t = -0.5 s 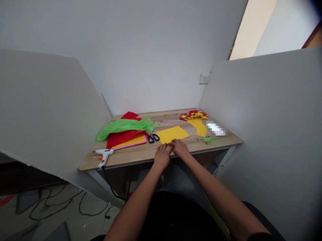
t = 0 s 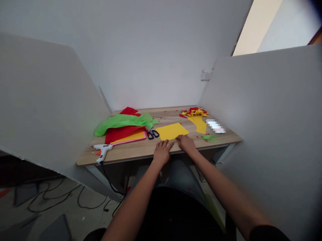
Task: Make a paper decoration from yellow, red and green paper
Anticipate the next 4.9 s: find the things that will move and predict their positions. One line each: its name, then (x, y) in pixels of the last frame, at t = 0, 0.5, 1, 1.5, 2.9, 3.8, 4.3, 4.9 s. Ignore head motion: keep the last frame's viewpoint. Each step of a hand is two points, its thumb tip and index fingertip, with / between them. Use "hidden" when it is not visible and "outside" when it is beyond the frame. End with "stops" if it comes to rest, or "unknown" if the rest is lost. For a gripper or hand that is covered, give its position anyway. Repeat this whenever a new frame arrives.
right hand: (180, 140)/(176, 139) (189, 135)/(187, 135) (171, 143)/(167, 141) (172, 141)/(171, 140) (169, 141)/(165, 140) (184, 137)/(182, 136) (191, 135)/(190, 133) (178, 139)/(179, 136)

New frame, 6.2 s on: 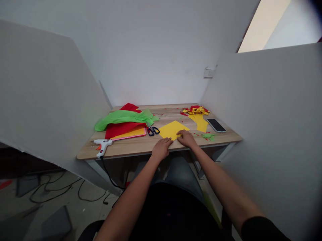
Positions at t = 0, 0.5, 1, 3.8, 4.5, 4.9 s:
right hand: (179, 137)/(178, 135) (181, 136)/(178, 135) (179, 137)/(179, 134) (186, 129)/(189, 128) (177, 137)/(176, 133) (175, 139)/(173, 135)

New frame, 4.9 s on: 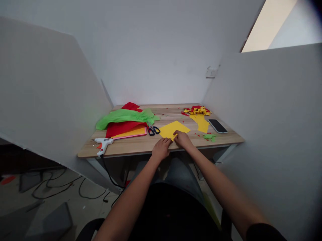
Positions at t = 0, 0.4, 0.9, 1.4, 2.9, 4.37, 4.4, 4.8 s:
left hand: (168, 150)/(173, 143) (167, 150)/(173, 143) (168, 150)/(173, 143) (167, 150)/(173, 143) (173, 142)/(174, 138) (179, 138)/(180, 133) stops
right hand: (176, 139)/(174, 136) (182, 136)/(179, 133) (187, 133)/(184, 131) (191, 129)/(188, 129) (181, 134)/(178, 131) (187, 137)/(182, 130) (187, 137)/(181, 130) (190, 141)/(183, 136)

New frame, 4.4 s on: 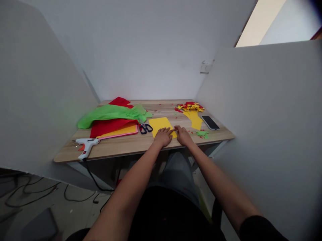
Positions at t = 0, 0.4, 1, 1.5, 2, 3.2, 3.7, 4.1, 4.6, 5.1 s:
folded yellow paper sheet: (162, 127) (162, 127) (162, 127) (162, 129) (177, 127) (162, 136) (162, 136) (165, 128) (160, 141) (160, 145)
left hand: (172, 136)/(173, 131) (171, 136)/(172, 131) (171, 137)/(171, 131) (177, 164)/(183, 165) (162, 131)/(157, 118) (140, 139)/(138, 137) (144, 137)/(142, 138) (143, 127)/(144, 128) (140, 151)/(145, 146) (135, 151)/(144, 147)
right hand: (180, 135)/(174, 128) (183, 140)/(176, 134) (179, 137)/(173, 131) (174, 140)/(171, 133) (186, 125)/(187, 127) (176, 131)/(176, 130) (176, 131)/(178, 129) (179, 127)/(184, 124) (179, 144)/(173, 141) (181, 152)/(174, 148)

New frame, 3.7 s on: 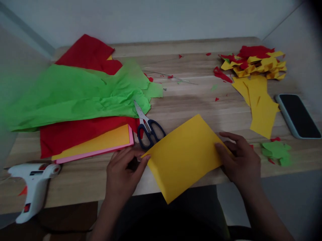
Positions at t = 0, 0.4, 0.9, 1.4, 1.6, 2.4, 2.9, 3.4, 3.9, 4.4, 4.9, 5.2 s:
folded yellow paper sheet: (185, 156) (212, 186) (181, 168) (181, 178) (185, 191) (188, 190) (184, 187) (183, 184) (184, 168) (186, 172) (181, 163) (183, 165)
left hand: (147, 157)/(144, 159) (136, 210)/(141, 224) (142, 191)/(150, 183) (132, 193)/(149, 187) (129, 197)/(146, 194) (179, 183)/(183, 166) (157, 187)/(157, 166) (151, 186)/(153, 166) (152, 187)/(153, 179) (193, 229)/(185, 221) (167, 202)/(180, 193) (167, 197)/(176, 200)
right hand: (216, 144)/(220, 135) (240, 155)/(255, 144) (219, 174)/(208, 171) (224, 197)/(211, 192) (230, 216)/(214, 214) (182, 155)/(189, 166) (201, 155)/(212, 170) (220, 154)/(229, 172) (218, 195)/(234, 224) (189, 228)/outside (196, 195)/(206, 219) (197, 206)/(197, 215)

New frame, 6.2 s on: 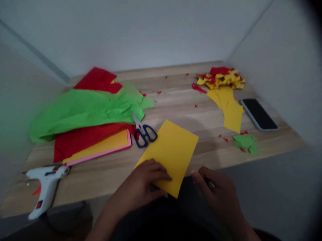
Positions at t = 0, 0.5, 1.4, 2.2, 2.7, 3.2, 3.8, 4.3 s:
folded yellow paper sheet: (170, 155) (168, 149) (162, 148) (161, 147) (161, 145) (162, 148) (152, 164) (147, 166)
scissors with dark blue handles: (142, 130) (136, 132) (199, 114) (204, 116) stops
left hand: (168, 196)/(172, 183) (167, 187)/(171, 180) (167, 177)/(165, 176) (166, 180)/(168, 171) (165, 184)/(170, 174) (165, 174)/(170, 168) (114, 184)/(117, 173) unknown
right hand: (189, 172)/(196, 188) (139, 140)/(139, 129) (199, 121)/(198, 117) (190, 136)/(186, 134) (191, 136)/(187, 134) (189, 136)/(184, 135) (187, 141)/(182, 138) (175, 153)/(169, 146)

